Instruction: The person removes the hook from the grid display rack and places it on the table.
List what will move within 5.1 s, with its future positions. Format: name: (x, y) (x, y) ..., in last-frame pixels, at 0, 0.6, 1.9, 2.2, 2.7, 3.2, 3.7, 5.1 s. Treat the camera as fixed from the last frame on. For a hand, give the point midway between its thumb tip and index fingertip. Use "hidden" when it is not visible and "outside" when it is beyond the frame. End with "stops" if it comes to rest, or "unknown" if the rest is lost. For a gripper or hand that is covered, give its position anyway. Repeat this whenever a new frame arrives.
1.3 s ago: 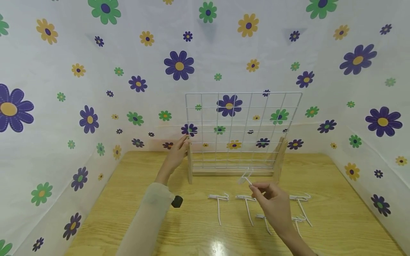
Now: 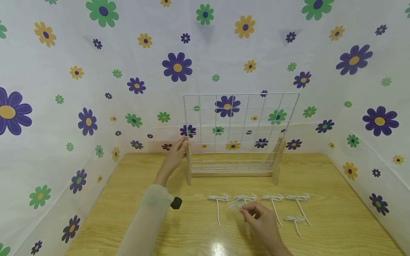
small white metal hook: (237, 204) (235, 210) (233, 214) (233, 216) (233, 218) stops
right hand: (240, 207) (238, 213) (235, 220) (235, 223) (234, 227) stops

